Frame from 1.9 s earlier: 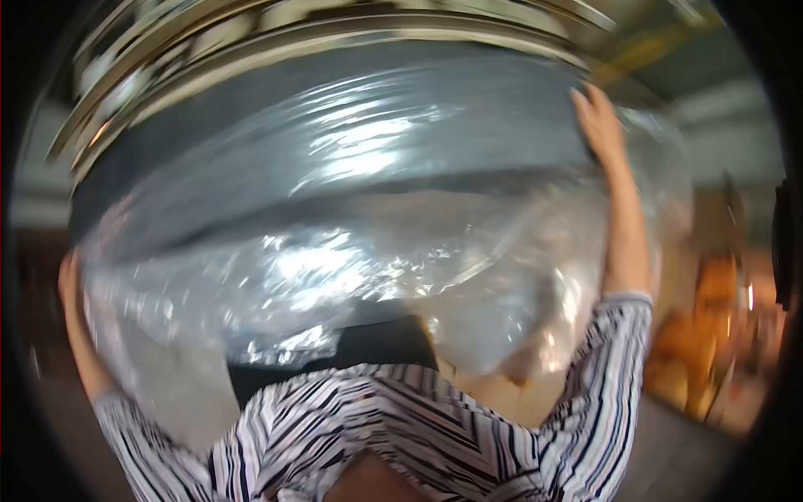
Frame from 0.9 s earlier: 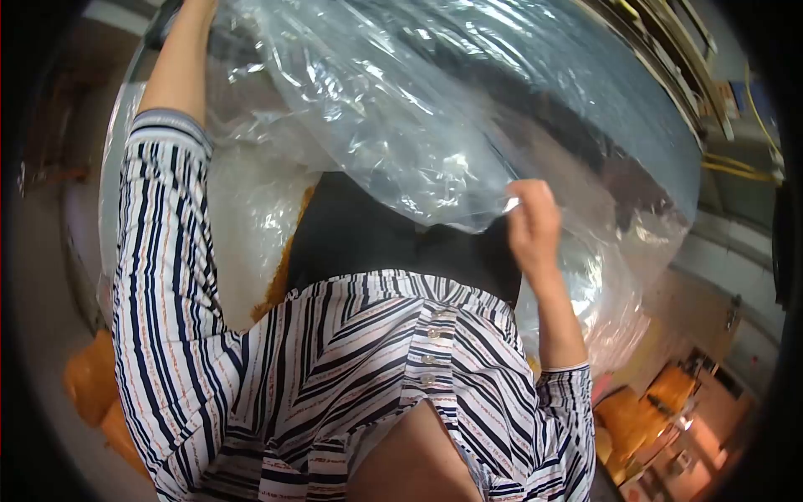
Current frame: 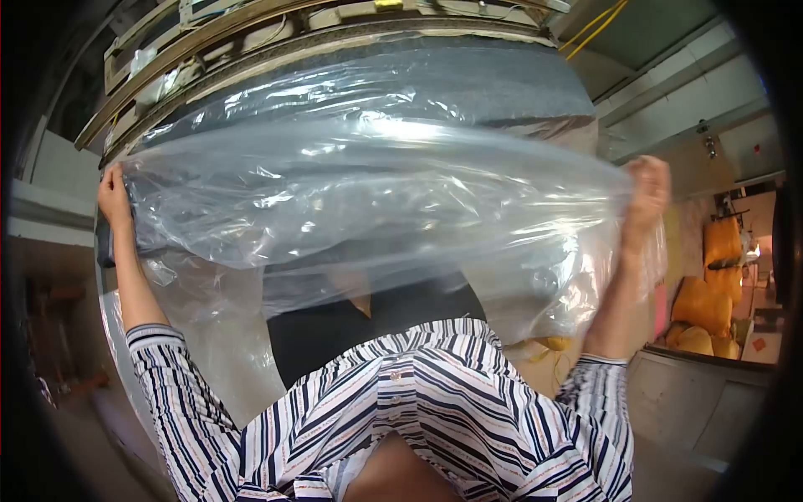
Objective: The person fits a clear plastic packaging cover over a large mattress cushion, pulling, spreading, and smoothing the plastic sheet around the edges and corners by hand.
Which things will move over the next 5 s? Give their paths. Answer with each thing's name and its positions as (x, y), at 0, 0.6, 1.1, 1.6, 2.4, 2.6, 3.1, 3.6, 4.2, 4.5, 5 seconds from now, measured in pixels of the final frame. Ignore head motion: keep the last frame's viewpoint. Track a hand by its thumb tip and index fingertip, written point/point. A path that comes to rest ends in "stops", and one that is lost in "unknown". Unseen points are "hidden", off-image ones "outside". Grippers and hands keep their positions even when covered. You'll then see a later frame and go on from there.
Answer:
clear plastic cover: (370, 195) (377, 187) (381, 182) (375, 190) (333, 181) (340, 174) (341, 173) (346, 162) (371, 161) (397, 181) (407, 194)
left hand: (117, 165)/(120, 164) (96, 216)/(96, 217) (94, 220)/(92, 222) (78, 241)/(77, 238) (88, 196)/(91, 195) (91, 175)/(92, 174) (86, 177)/(85, 185) (85, 178)/(86, 180) (321, 37)/(313, 14) (444, 74)/(430, 77) (176, 146)/(176, 152)
right hand: (638, 165)/(632, 160) (530, 114)/(536, 89) (530, 72)/(533, 68) (524, 76)/(528, 79) (525, 27)/(524, 28) (522, 29)/(523, 31) (526, 28)/(542, 34) (528, 33)/(536, 48) (516, 56)/(524, 57) (548, 149)/(557, 142) (668, 185)/(671, 189)

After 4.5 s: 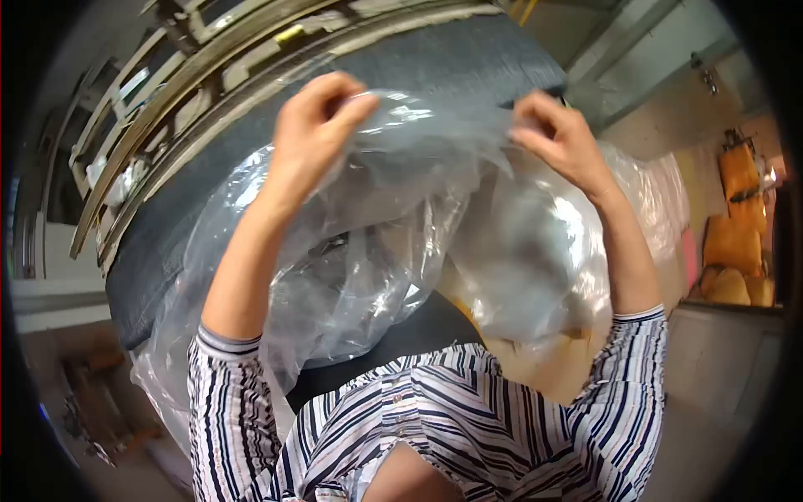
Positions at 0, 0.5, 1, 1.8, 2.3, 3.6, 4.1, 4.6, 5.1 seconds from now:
clear plastic cover: (358, 232) (376, 236) (368, 237) (299, 282) (271, 264) (274, 297) (253, 257) (300, 224) (295, 230)
left hand: (374, 105)/(363, 110) (163, 232)/(166, 236) (149, 358)/(152, 360) (127, 250)/(131, 248) (143, 223)/(144, 221) (140, 351)/(136, 346) (99, 280)/(102, 272) (146, 172)/(145, 178) (133, 193)/(136, 199)
right hand: (519, 147)/(529, 135) (671, 139)/(676, 142) (487, 61)/(487, 31) (368, 231)/(358, 201) (322, 165)/(318, 168) (332, 137)/(337, 116) (344, 2)/(350, 0) (363, 22)/(374, 21) (383, 5)/(401, 10)

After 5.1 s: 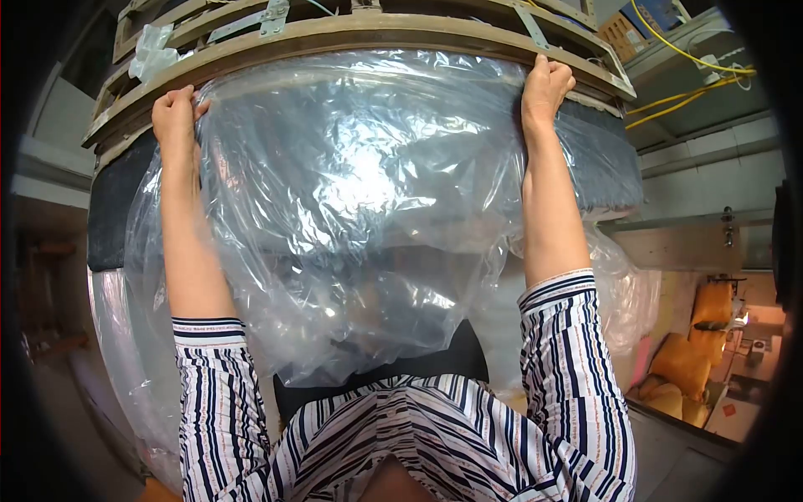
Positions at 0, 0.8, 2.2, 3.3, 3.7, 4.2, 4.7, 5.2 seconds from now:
clear plastic cover: (364, 213) (352, 263) (429, 192) (299, 268) (287, 248) (281, 285) (330, 226) (428, 252)
left hand: (189, 85)/(189, 93) (116, 263)/(120, 258) (164, 115)/(174, 100) (94, 248)/(95, 247) (93, 210)/(95, 209) (100, 183)/(102, 185) (105, 169)/(104, 168) (127, 141)/(128, 139)
right hand: (539, 56)/(545, 67) (471, 129)/(467, 123) (575, 165)/(594, 151) (615, 127)/(627, 134) (380, 328)/(369, 305) (393, 333)/(383, 304) (483, 234)/(477, 231) (753, 184)/(760, 174)

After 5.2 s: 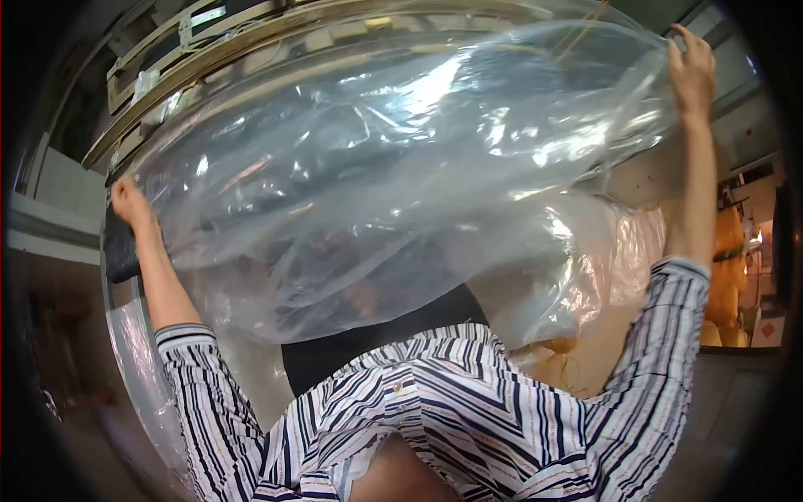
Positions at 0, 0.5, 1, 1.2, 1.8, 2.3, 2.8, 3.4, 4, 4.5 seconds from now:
clear plastic cover: (383, 188) (369, 200) (367, 202) (362, 211) (328, 189) (292, 207) (313, 193) (331, 188) (356, 224) (398, 195)
left hand: (125, 179)/(126, 178) (97, 244)/(95, 246) (93, 250)/(91, 254) (82, 268)/(81, 269) (69, 283)/(70, 274) (102, 193)/(105, 193) (99, 187)/(100, 193) (101, 190)/(101, 192) (108, 207)/(102, 201) (317, 110)/(311, 104)
right hand: (679, 41)/(682, 30) (524, 85)/(532, 67) (525, 75)/(525, 78) (519, 80)/(521, 79) (544, 28)/(538, 26) (542, 39)/(543, 39) (540, 36)/(550, 41) (566, 30)/(552, 35) (487, 246)/(498, 228) (625, 155)/(620, 158)

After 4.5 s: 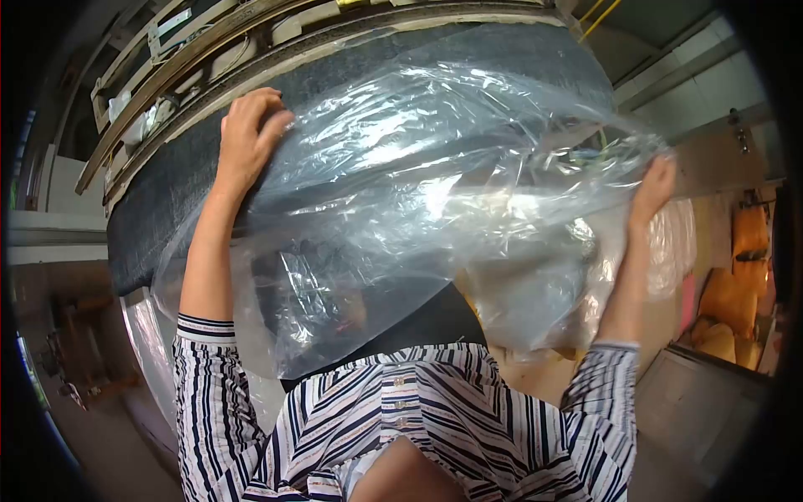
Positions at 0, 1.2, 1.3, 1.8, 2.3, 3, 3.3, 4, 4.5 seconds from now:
clear plastic cover: (376, 207) (351, 196) (343, 199) (277, 243) (280, 242) (271, 241) (273, 246) (332, 180) (339, 169)
left hand: (282, 115)/(276, 109) (150, 243)/(151, 246) (142, 237)/(139, 237) (376, 207)/(361, 189) (379, 196)/(354, 159) (352, 186)/(343, 144) (333, 157)/(332, 129) (304, 39)/(299, 44) (314, 35)/(300, 52)
right hand: (656, 157)/(649, 159) (488, 82)/(489, 82) (487, 78)/(486, 85) (397, 163)/(382, 162) (388, 148)/(382, 143) (369, 132)/(369, 129) (344, 79)/(342, 76) (392, 11)/(398, 13) (409, 7)/(436, 1)

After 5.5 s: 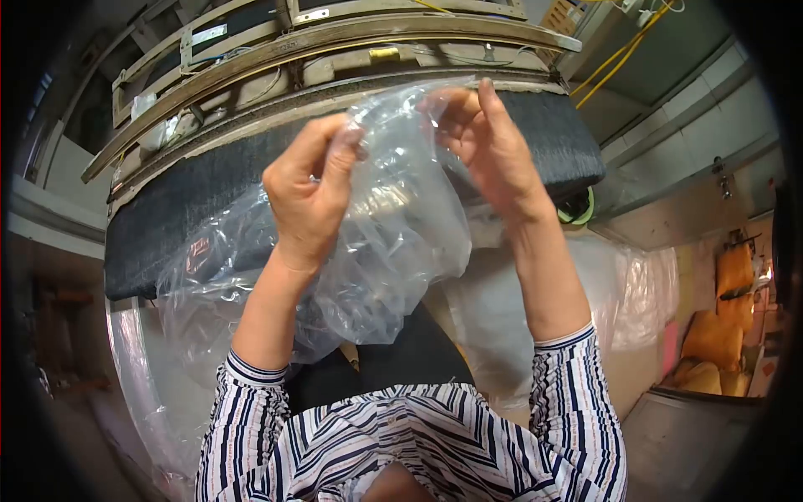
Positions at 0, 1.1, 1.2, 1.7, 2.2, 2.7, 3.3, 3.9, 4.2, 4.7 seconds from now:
clear plastic cover: (351, 245) (361, 273) (362, 268) (362, 263) (355, 268) (314, 253) (324, 224) (321, 230) (309, 228) (291, 286)
left hand: (357, 138)/(361, 129) (180, 289)/(180, 285) (181, 292)/(181, 288) (187, 303)/(188, 311) (176, 324)/(176, 330) (107, 290)/(110, 279) (152, 155)/(155, 158) (136, 172)/(140, 178) (125, 189)/(131, 192) (173, 212)/(172, 188)
right hand: (487, 86)/(444, 99) (507, 132)/(506, 130) (504, 122)/(502, 123) (471, 126)/(482, 133) (458, 114)/(473, 113) (453, 58)/(452, 57) (464, 72)/(472, 74) (484, 63)/(497, 75) (471, 91)/(483, 97) (395, 193)/(382, 196)

